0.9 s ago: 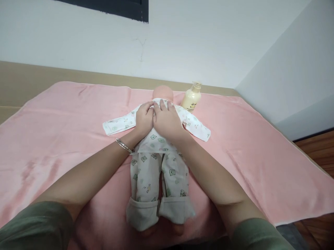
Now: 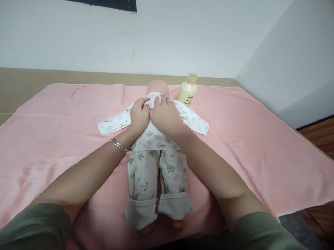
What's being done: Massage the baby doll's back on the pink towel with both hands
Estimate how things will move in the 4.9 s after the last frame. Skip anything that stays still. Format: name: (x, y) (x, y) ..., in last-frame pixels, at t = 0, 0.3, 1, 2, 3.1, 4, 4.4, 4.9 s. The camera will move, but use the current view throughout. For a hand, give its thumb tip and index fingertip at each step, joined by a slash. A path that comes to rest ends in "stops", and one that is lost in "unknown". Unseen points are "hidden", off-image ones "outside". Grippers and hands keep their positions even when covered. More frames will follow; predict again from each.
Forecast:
left hand: (146, 105)/(151, 99) (147, 105)/(151, 99) (154, 103)/(155, 101) (153, 103)/(155, 103) (153, 102)/(153, 105) (154, 104)/(156, 102) (153, 102)/(156, 105) (151, 102)/(154, 98)
right hand: (154, 106)/(157, 96) (156, 102)/(158, 93) (158, 100)/(164, 101) (160, 103)/(161, 110) (159, 101)/(162, 101) (159, 100)/(162, 98) (160, 104)/(160, 105) (159, 107)/(158, 107)

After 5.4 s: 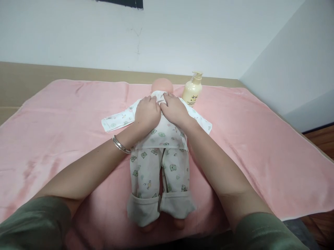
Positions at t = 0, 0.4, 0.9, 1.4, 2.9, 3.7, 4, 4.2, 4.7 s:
left hand: (155, 102)/(157, 99) (155, 101)/(159, 101) (156, 101)/(158, 104) (159, 108)/(160, 105) (158, 105)/(160, 105) stops
right hand: (162, 102)/(162, 95) (162, 104)/(163, 105) (162, 103)/(166, 104) (164, 99)/(164, 99) (165, 100)/(167, 96) (162, 103)/(162, 100) (162, 100)/(162, 96) (162, 100)/(164, 94) (161, 102)/(163, 93)

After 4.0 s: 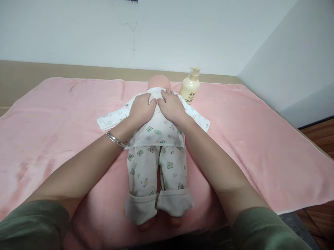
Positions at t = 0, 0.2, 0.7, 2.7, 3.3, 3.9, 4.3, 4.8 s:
left hand: (153, 98)/(154, 104) (153, 99)/(155, 103) (153, 101)/(154, 102) (153, 99)/(155, 93) (149, 99)/(154, 93) (146, 98)/(152, 93) (148, 101)/(154, 94) (162, 110)/(166, 99)
right hand: (159, 97)/(159, 93) (159, 97)/(160, 91) (158, 99)/(160, 90) (160, 93)/(159, 86) (158, 98)/(155, 87) (157, 99)/(153, 90) (153, 103)/(152, 94) (191, 68)/(195, 45)

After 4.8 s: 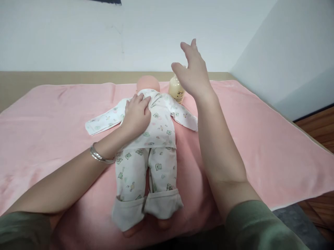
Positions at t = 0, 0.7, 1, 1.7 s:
left hand: (150, 110)/(154, 99) (158, 50)/(171, 59) (138, 58)/(152, 69) (76, 42)/(109, 25)
right hand: (175, 66)/(177, 43) (168, 71)/(169, 64) (165, 76)/(166, 65) (171, 78)/(168, 65)

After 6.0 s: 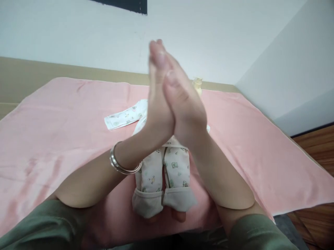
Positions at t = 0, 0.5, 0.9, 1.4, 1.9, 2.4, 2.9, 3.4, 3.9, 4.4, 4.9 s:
baby doll in white patterned pajamas: (162, 151) (162, 151) (160, 142) (162, 143) stops

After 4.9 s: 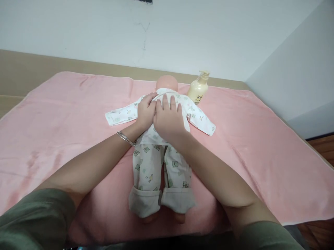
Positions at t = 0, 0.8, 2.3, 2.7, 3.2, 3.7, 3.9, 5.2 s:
left hand: (153, 102)/(160, 95) (152, 102)/(159, 94) (161, 101)/(162, 93) (160, 98)/(162, 95) (161, 98)/(161, 92) (163, 104)/(163, 96) (161, 98)/(164, 95) (158, 96)/(161, 97)
right hand: (158, 110)/(160, 97) (158, 109)/(157, 97) (169, 100)/(169, 103) (167, 103)/(168, 102) (167, 98)/(173, 90) (167, 100)/(171, 93) (166, 104)/(170, 99) (168, 107)/(167, 104)

